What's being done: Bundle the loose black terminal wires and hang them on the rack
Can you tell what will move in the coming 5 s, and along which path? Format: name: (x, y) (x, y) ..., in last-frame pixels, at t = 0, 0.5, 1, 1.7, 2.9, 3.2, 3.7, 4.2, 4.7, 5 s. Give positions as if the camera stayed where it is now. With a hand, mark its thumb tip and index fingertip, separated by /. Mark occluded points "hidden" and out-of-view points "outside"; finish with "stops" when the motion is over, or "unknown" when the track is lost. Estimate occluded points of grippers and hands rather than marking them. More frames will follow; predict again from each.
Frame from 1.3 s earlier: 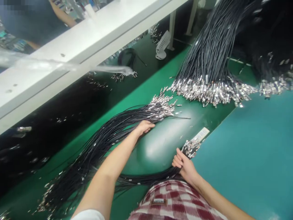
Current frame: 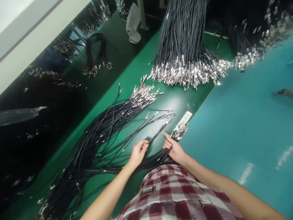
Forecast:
bundle of black terminal wires: (158, 158) (156, 158) (156, 157) (159, 159) (157, 160) (158, 159) (162, 156) (158, 150) (155, 139) (154, 136)
left hand: (148, 144)/(149, 144) (143, 131)/(144, 129) (141, 129)/(140, 129) (145, 154)/(145, 153) (141, 127)/(142, 127) (145, 143)/(146, 141) (156, 159)/(157, 160) (165, 158)/(162, 160) (161, 149)/(159, 147) (159, 145)/(155, 145)
right hand: (167, 134)/(164, 134) (166, 136)/(164, 141) (166, 134)/(164, 140) (168, 136)/(165, 136) (168, 136)/(167, 141) (168, 136)/(165, 133) (168, 137)/(167, 140) (158, 139)/(157, 140) (161, 140)/(163, 139) (171, 136)/(167, 139)

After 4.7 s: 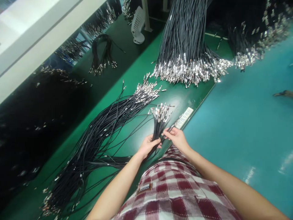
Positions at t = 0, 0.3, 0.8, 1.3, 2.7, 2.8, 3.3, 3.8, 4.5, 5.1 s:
bundle of black terminal wires: (157, 131) (156, 129) (154, 126) (155, 127) (154, 126) (156, 127) (155, 128) (148, 125) (147, 125) (154, 129)
left hand: (162, 140)/(160, 140) (161, 137)/(157, 138) (161, 135)/(158, 137) (161, 138)/(157, 137) (158, 134)/(158, 134) (159, 135)/(158, 136) (160, 136)/(158, 137) (155, 131)/(155, 133) (153, 130)/(153, 132) (158, 135)/(156, 138)
right hand: (163, 131)/(164, 131) (172, 128)/(169, 132) (165, 135)/(165, 135) (169, 130)/(166, 128) (172, 129)/(169, 130) (167, 129)/(166, 128) (159, 129)/(161, 130) (168, 128)/(166, 132) (168, 126)/(168, 129) (157, 126)/(160, 129)

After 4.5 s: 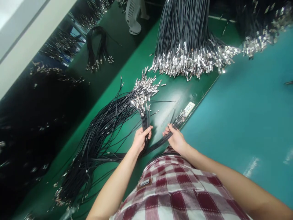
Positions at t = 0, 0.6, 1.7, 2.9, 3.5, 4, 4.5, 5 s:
bundle of black terminal wires: (146, 123) (154, 126) (150, 126) (152, 146) (155, 143) stops
left hand: (153, 128)/(153, 129) (158, 132)/(156, 135) (155, 132)/(155, 133) (151, 128)/(152, 128) (155, 130)/(155, 130) (157, 131)/(156, 131) (153, 130)/(152, 131) (157, 132)/(157, 131)
right hand: (168, 123)/(168, 126) (157, 123)/(160, 125) (153, 126)/(155, 126) (160, 123)/(159, 126) (155, 125)/(157, 127) (152, 127)/(154, 128) (156, 128)/(156, 126) (151, 128)/(154, 130)

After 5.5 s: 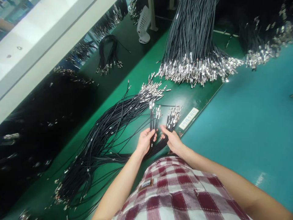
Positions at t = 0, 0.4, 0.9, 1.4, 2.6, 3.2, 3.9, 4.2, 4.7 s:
bundle of black terminal wires: (158, 146) (160, 145) (160, 145) (159, 145) (158, 149) (144, 161) (153, 156) (154, 156) (156, 155)
left hand: (156, 130)/(157, 131) (160, 132)/(160, 135) (161, 133)/(160, 135) (159, 131)/(157, 132) (144, 128)/(147, 127) (164, 140)/(166, 141) (111, 129)/(112, 131) (130, 149)/(131, 150) (143, 143)/(143, 148)
right hand: (161, 127)/(161, 129) (159, 128)/(161, 131) (158, 129)/(160, 132) (162, 127)/(163, 130) (167, 131)/(169, 130) (164, 133)/(163, 133) (165, 130)/(167, 133) (165, 130)/(167, 133) (167, 131)/(165, 128)

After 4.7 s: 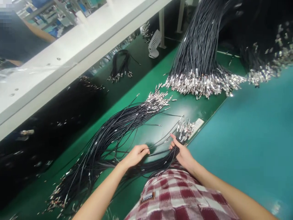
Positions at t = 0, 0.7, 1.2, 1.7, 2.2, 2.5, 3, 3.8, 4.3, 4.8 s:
bundle of black terminal wires: (161, 163) (165, 161) (163, 165) (157, 167) (157, 167) (158, 166) (162, 165) (167, 163) (164, 168) (152, 172)
left hand: (149, 149)/(149, 154) (163, 147)/(167, 142) (164, 139)/(166, 141) (139, 132)/(132, 125) (131, 132)/(132, 130) (124, 129)/(123, 131) (152, 148)/(154, 148) (168, 138)/(172, 139) (176, 141)/(177, 148) (126, 162)/(125, 170)
right hand: (174, 138)/(171, 135) (172, 139)/(172, 140) (176, 141)/(174, 141) (173, 141)/(177, 150) (171, 140)/(175, 148) (173, 141)/(176, 149) (173, 141)/(175, 147) (171, 144)/(169, 145) (171, 149)/(170, 144) (165, 146)/(167, 152)

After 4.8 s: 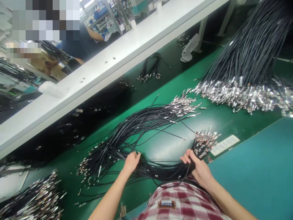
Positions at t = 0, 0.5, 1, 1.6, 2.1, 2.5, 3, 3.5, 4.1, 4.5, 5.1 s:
bundle of black terminal wires: (170, 172) (176, 169) (176, 167) (181, 167) (184, 168) (177, 169) (181, 164) (185, 166) (180, 169) (178, 166) (179, 166)
left hand: (142, 154)/(140, 162) (149, 118)/(147, 117) (153, 146)/(154, 147) (168, 158)/(168, 158) (179, 167)/(181, 169) (155, 133)/(154, 133) (176, 141)/(176, 143) (173, 171)/(174, 173) (191, 119)/(189, 127) (168, 124)/(167, 122) (166, 141)/(166, 143)
right hand: (189, 150)/(189, 158) (196, 149)/(199, 160) (194, 146)/(198, 156) (200, 149)/(199, 155) (196, 151)/(194, 151) (199, 154)/(198, 159) (197, 149)/(197, 155) (193, 150)/(192, 147) (194, 154)/(192, 149) (192, 149)/(193, 147) (194, 147)/(194, 147)

